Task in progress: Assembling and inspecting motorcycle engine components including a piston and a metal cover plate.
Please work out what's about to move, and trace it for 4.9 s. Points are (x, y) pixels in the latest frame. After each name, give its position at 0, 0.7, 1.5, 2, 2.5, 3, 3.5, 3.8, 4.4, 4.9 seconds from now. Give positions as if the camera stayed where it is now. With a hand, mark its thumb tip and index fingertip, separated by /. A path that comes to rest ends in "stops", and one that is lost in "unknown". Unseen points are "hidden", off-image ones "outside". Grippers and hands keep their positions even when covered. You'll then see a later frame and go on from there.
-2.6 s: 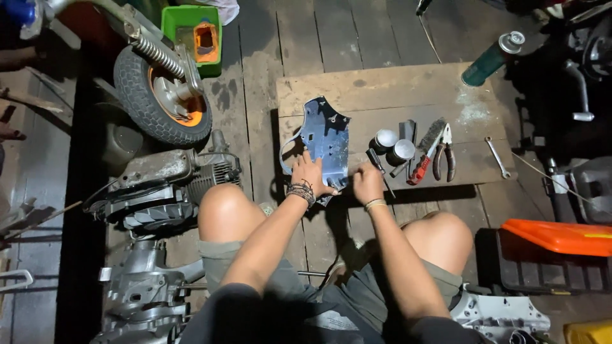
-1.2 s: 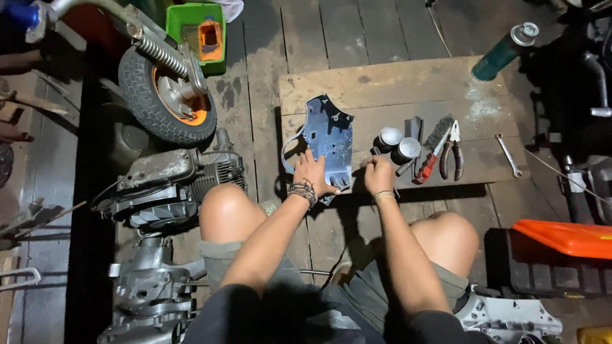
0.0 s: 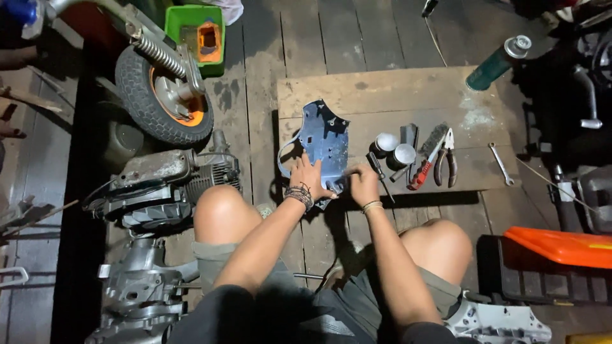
small thin brush: (344, 175) (354, 171) (340, 180) (352, 175) (356, 172) (350, 179) (355, 174) stops
right hand: (355, 175)/(346, 174) (357, 174)/(354, 173) (349, 181)/(343, 180) (361, 175)/(355, 175) (364, 173)/(356, 172) (357, 178)/(353, 178) (362, 175)/(361, 173) stops

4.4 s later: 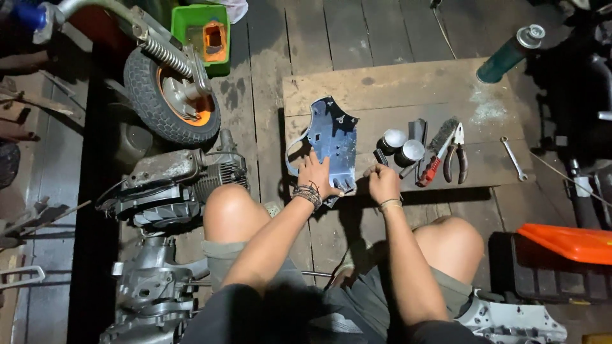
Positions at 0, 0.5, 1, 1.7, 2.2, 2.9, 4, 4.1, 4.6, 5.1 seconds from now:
small thin brush: (364, 175) (362, 175) (361, 173) (350, 174) (357, 174) (360, 173) (358, 177) (362, 174) (354, 175) (367, 173)
right hand: (373, 175)/(369, 175) (373, 174)/(369, 174) (368, 174)/(365, 174) (360, 173)/(356, 172) (362, 176)/(363, 174) (369, 171)/(364, 173) (367, 176)/(361, 178) (370, 174)/(365, 176) (363, 176)/(357, 174) (379, 169)/(373, 169)

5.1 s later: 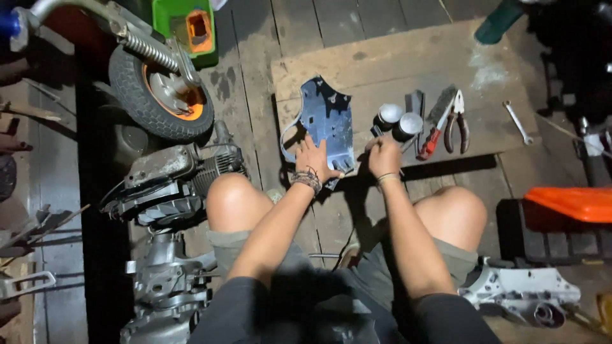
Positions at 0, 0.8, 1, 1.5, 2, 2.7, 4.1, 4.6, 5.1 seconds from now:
small thin brush: (364, 153) (351, 152) (342, 158) (353, 152) (350, 154) (357, 152) (352, 154) (353, 157) (346, 156)
right hand: (376, 147)/(370, 148) (358, 152)/(355, 153) (349, 157)/(345, 156) (362, 153)/(357, 153) (360, 154)/(354, 154) (363, 151)/(362, 148) (361, 154)/(354, 155) (358, 156)/(357, 153) (355, 155)/(346, 157)

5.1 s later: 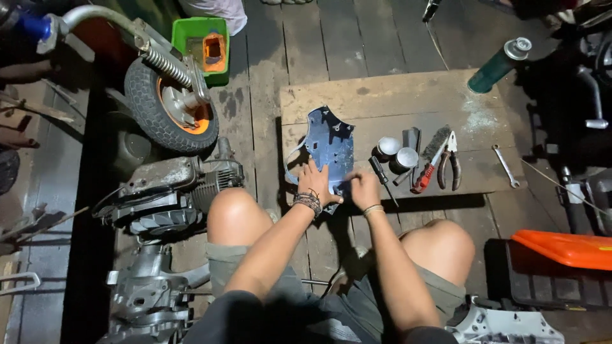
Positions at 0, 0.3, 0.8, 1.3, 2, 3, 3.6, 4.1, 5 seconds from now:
right hand: (356, 179)/(347, 180) (365, 175)/(357, 174) (350, 184)/(345, 185) (365, 178)/(362, 178) (361, 182)/(358, 181) (351, 186)/(346, 187) (369, 179)/(361, 179) (353, 187)/(346, 187) (368, 180)/(359, 180)

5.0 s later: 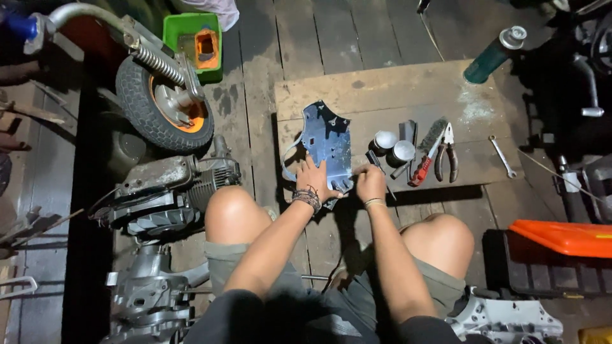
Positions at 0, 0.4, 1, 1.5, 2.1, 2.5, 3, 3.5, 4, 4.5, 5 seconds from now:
small thin brush: (355, 174) (356, 175) (342, 178) (351, 174) (343, 179) (350, 175) (349, 173) (341, 180) (354, 175) (349, 178) (359, 174)
right hand: (365, 176)/(356, 176) (365, 175)/(362, 174) (352, 180)/(348, 178) (360, 173)/(354, 174) (354, 181)/(348, 180) (360, 174)/(353, 176) (358, 174)/(354, 172) (351, 181)/(342, 181) (363, 175)/(356, 174) (358, 178)/(352, 176) (371, 173)/(362, 174)

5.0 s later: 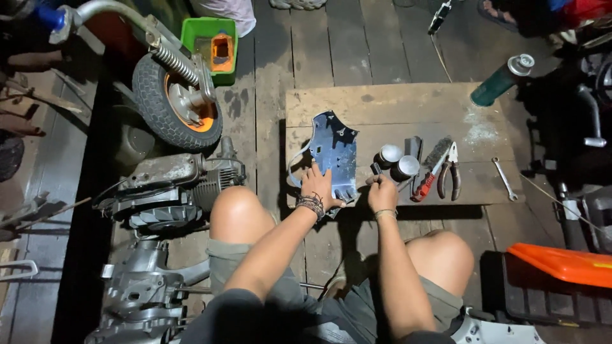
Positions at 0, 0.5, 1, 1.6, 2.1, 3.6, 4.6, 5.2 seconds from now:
small thin brush: (364, 185) (362, 190) (359, 186) (359, 185) (348, 189) (348, 189) (348, 188) (355, 185)
right hand: (376, 186)/(367, 185) (370, 189)/(365, 188) (368, 187)/(358, 186) (368, 187)/(360, 185) (358, 191)/(351, 189) (360, 188)/(351, 188) (357, 190)/(350, 188) (364, 188)/(356, 186)

